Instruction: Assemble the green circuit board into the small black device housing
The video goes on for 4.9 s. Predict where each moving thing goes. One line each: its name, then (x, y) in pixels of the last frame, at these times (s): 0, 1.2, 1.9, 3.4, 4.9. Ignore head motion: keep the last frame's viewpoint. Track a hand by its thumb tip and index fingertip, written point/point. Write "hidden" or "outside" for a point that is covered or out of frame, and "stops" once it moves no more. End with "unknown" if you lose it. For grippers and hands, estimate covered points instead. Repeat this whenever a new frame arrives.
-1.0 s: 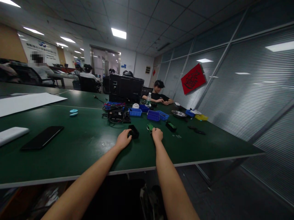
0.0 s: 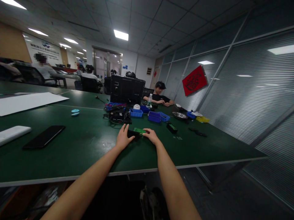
small black device housing: (133, 134) (135, 135) (135, 136) (151, 128) (117, 129)
left hand: (133, 136)/(129, 125) (132, 138)/(129, 125) (130, 138)/(133, 126) (129, 136)/(128, 127) (116, 135)/(114, 128)
right hand: (143, 134)/(143, 130) (140, 134)/(139, 129) (139, 134)/(138, 132) (150, 131)/(155, 130) (141, 130)/(141, 129)

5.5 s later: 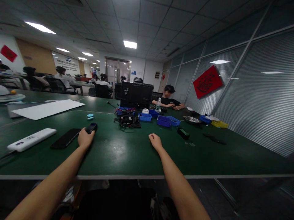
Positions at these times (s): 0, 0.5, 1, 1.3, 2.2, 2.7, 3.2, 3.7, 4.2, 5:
small black device housing: (92, 128) (101, 130) (139, 134) (142, 134) (169, 134) (167, 133) (153, 131) (151, 137) stops
left hand: (94, 131)/(86, 128) (103, 133)/(97, 130) (141, 140)/(136, 133) (133, 133)/(131, 131) (134, 134)/(131, 131) (135, 134)/(134, 133) (135, 134)/(134, 134) (135, 134)/(134, 133) (136, 134)/(136, 134) (137, 135)/(137, 136)
right hand: (150, 136)/(149, 137) (150, 136)/(149, 138) (150, 134)/(150, 134) (142, 138)/(148, 130) (169, 138)/(175, 136) (165, 136)/(172, 137) (160, 132)/(157, 134) (159, 132)/(160, 135) (155, 132)/(155, 139) (166, 134)/(169, 137)

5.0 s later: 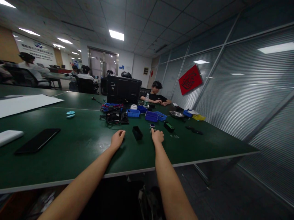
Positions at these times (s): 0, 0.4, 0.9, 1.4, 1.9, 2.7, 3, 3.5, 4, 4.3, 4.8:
green circuit board: (153, 127) (144, 128) (137, 129) (137, 130) (133, 129) (132, 133) (146, 128) hidden hidden hidden hidden
small black device housing: (137, 133) (137, 133) (133, 134) (133, 137) (132, 135) (132, 136) (145, 129) (141, 128) (132, 130) (131, 131) (123, 130)
left hand: (125, 131)/(125, 132) (125, 131)/(125, 133) (127, 134)/(125, 129) (131, 142)/(129, 132) (128, 139)/(125, 129) (127, 138)/(124, 127) (127, 138)/(125, 129) (127, 138)/(126, 130) (125, 136)/(124, 129) (125, 133)/(123, 128) (124, 135)/(120, 127)
right hand: (153, 128)/(156, 131) (147, 129)/(151, 130) (140, 134)/(139, 129) (139, 133)/(140, 130) (138, 132)/(137, 127) (135, 137)/(135, 131) (145, 130)/(149, 129) (143, 133)/(144, 128) (130, 138)/(129, 130) (137, 130)/(136, 126) (133, 134)/(130, 132)

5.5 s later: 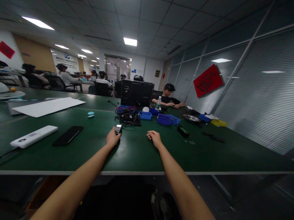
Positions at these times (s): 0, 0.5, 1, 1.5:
small black device housing: (118, 130) (117, 129) (117, 129) (106, 128)
left hand: (120, 133)/(115, 127) (120, 133)/(113, 126) (120, 132)/(111, 125) (107, 132)/(98, 125)

